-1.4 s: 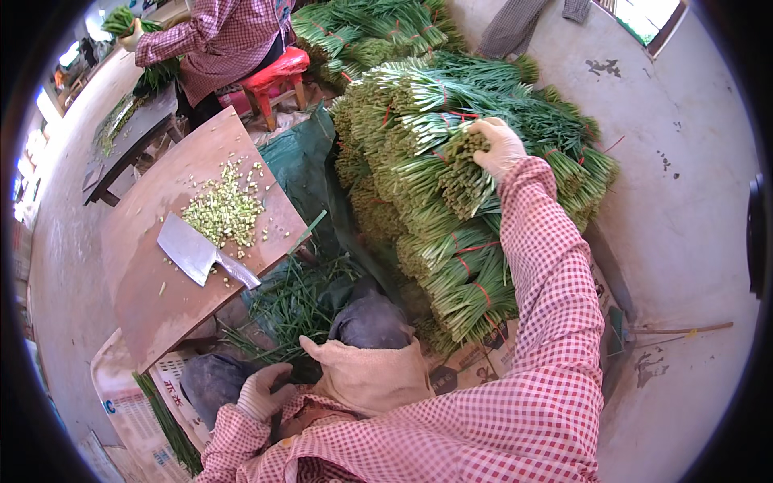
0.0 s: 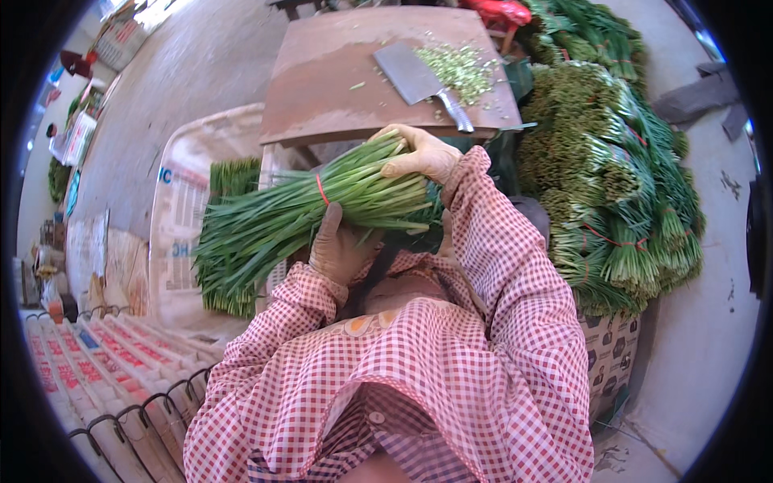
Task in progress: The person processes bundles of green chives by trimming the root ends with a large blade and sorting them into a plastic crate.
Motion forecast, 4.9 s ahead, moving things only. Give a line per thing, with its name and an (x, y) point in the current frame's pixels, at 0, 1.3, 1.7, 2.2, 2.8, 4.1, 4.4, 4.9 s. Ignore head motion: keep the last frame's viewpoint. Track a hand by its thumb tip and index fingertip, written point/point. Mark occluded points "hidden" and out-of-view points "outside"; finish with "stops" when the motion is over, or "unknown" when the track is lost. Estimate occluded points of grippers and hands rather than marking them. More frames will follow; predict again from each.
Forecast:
chive bundle tied with a red band: (320, 196) (311, 184) (312, 183) (313, 186) (298, 113) (304, 114) (310, 109) (295, 113)
steel cleaver: (417, 80) (417, 80) (417, 80) (417, 80) (417, 80) (436, 85) (429, 84) (398, 96)
left hand: (334, 205)/(357, 190) (326, 198)/(309, 135) (331, 196)/(312, 138) (325, 201)/(299, 156) (320, 140)/(306, 83) (355, 131)/(345, 74) (349, 122)/(342, 82) (363, 125)/(350, 78)
right hand: (385, 172)/(373, 145) (391, 146)/(379, 146) (345, 181)/(346, 194) (439, 164)/(441, 151) (481, 147)/(478, 134) (441, 117)/(441, 108) (435, 118)/(432, 110) (410, 124)/(414, 124)

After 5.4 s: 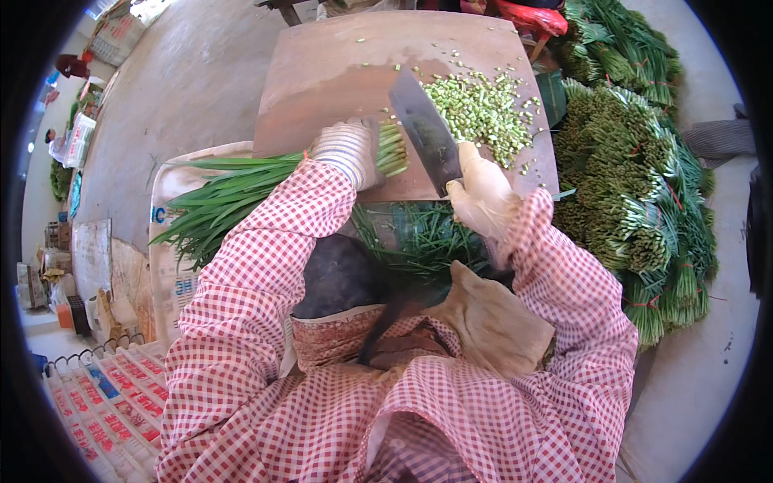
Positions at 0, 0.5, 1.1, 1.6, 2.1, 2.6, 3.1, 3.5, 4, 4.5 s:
chive bundle tied with a red band: (287, 175) (288, 172) (294, 167) (304, 167) (318, 169) (302, 270) (311, 284) (308, 281) (299, 270) (303, 269)
steel cleaver: (429, 135) (440, 163) (429, 152) (414, 136) (444, 118) (450, 133) stops
left hand: (379, 176)/(363, 132) (383, 174)/(370, 129) (385, 177)/(377, 133) (393, 174)/(386, 134) (330, 203)/(318, 129) (312, 296)/(329, 245) (319, 308)/(331, 243) (324, 305)/(339, 242) (324, 306)/(342, 229) (328, 307)/(353, 240)
right hand: (455, 182)/(457, 169) (468, 214)/(474, 206) (460, 203)/(469, 180) (439, 192)/(445, 173) (452, 149)/(462, 126) (394, 232)/(379, 215) (395, 280)/(374, 269) (405, 282)/(396, 270) (416, 289)/(408, 282) (401, 295)/(375, 283)

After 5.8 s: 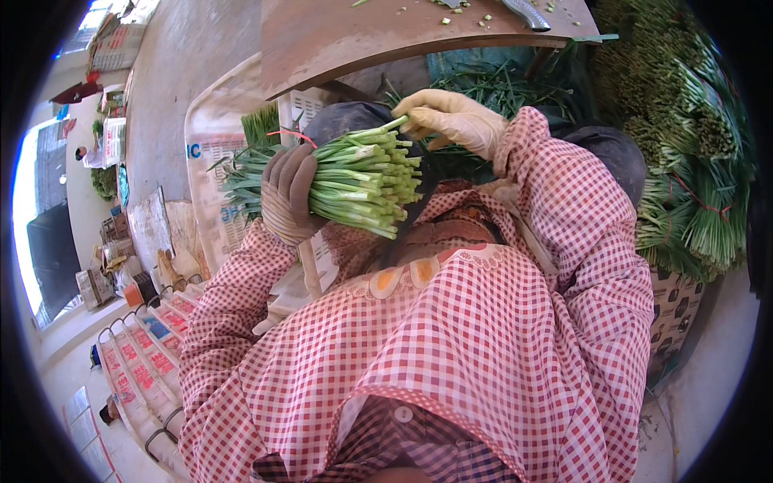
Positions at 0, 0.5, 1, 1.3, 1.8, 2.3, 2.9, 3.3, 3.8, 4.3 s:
chive bundle tied with a red band: (326, 179) (322, 176) (310, 184) (217, 156) (289, 90) (267, 114) (268, 106) (263, 110) (263, 118) (256, 110)
left hand: (335, 192)/(312, 156) (334, 196)/(347, 155) (326, 204)/(320, 179) (190, 164)/(227, 112) (258, 89)/(298, 48) (249, 108)/(271, 62) (272, 103)/(288, 67) (275, 110)/(290, 73) (267, 108)/(277, 74) (264, 112)/(272, 80)
right hand: (408, 119)/(397, 114) (391, 169)/(385, 123) (401, 243)/(362, 158) (361, 228)/(307, 100) (436, 159)/(449, 129) (421, 134)/(439, 114) (414, 118)/(433, 104) (420, 114)/(437, 101) (426, 91)/(435, 82) (434, 109)/(419, 90)

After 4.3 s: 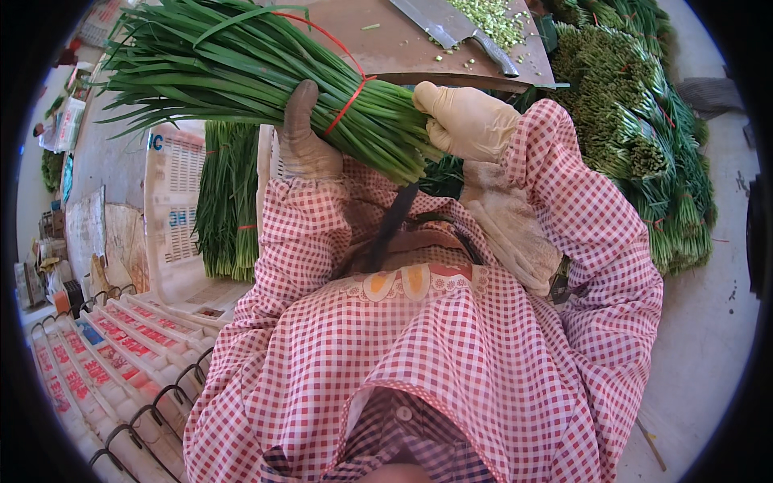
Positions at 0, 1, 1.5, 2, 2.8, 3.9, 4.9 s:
chive bundle tied with a red band: (290, 85) (234, 56) (270, 44) (265, 48) (396, 78) (391, 104) (374, 11)
left hand: (306, 85)/(307, 65) (225, 50)/(243, 35) (256, 19)/(271, 13) (250, 24)/(265, 20) (346, 117)/(360, 105) (373, 89)/(406, 85) (364, 84)/(346, 25)
right hand: (436, 124)/(426, 107) (448, 109)/(443, 111) (379, 92)/(361, 77) (475, 153)/(462, 139) (444, 138)/(412, 134) (490, 99)/(488, 89) (438, 117)/(429, 98)

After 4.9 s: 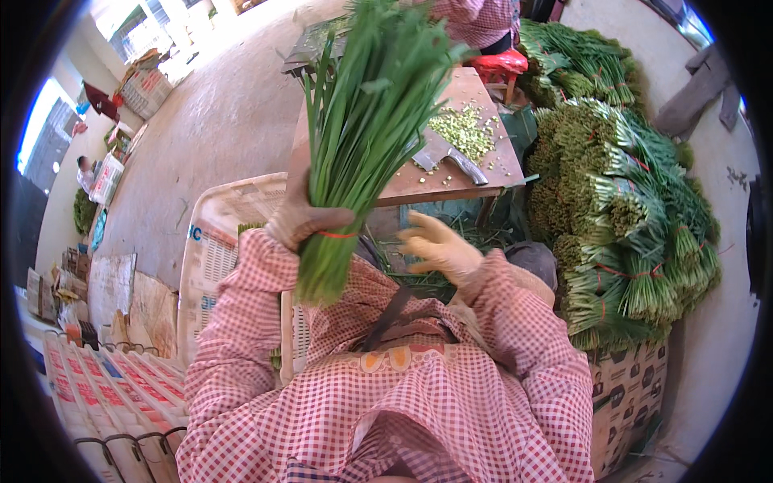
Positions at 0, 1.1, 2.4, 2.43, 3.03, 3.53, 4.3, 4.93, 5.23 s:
chive bundle tied with a red band: (356, 157) (365, 256) (360, 266) (359, 265) (358, 275) (350, 275) stops
beige cloth: (525, 287) (525, 287) (525, 287) (525, 287) (525, 287) (525, 287) (486, 315) (485, 297) (400, 256)
left hand: (351, 217)/(341, 166) (354, 268)/(345, 234) (345, 260)/(352, 237) (344, 260)/(351, 237) (351, 254)/(349, 234) (346, 248)/(345, 232) (337, 243)/(337, 228) (335, 238)/(339, 228) (352, 238)/(352, 227)
right hand: (410, 235)/(411, 218) (391, 253)/(390, 241) (437, 238)/(422, 233) (439, 238)/(424, 233) (422, 245)/(414, 241) (388, 256)/(388, 251) (466, 270)/(466, 267) (487, 265)/(489, 264) (402, 233)/(390, 241)

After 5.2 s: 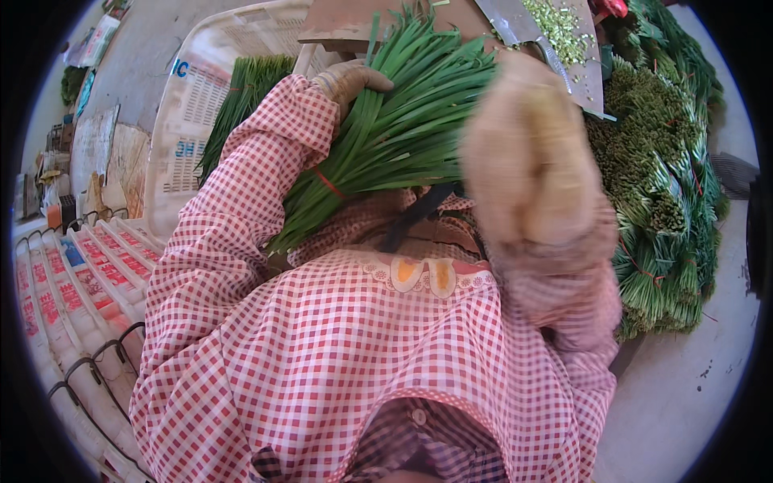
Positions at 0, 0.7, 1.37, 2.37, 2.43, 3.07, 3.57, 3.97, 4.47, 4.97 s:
chive bundle tied with a red band: (374, 133) (370, 132) (359, 131) (439, 41) (436, 29) (405, 5) (405, 6) outside outside outside
beige cloth: (513, 145) (443, 92) (491, 172) (597, 187) (575, 181) hidden hidden hidden hidden hidden
left hand: (393, 87)/(395, 74) (382, 72)/(384, 64) (319, 203)/(316, 138) (386, 11)/(459, 31) outside/(443, 17) outside outside outside outside outside
right hand: (523, 111)/(496, 113) (418, 101)/(419, 92) (501, 133)/(487, 134) (523, 154)/(514, 118) (504, 160)/(505, 128) (483, 103)/(496, 60) (509, 95)/(514, 82) (674, 235)/(676, 216) (464, 66)/(482, 46) (524, 66)/(515, 65)

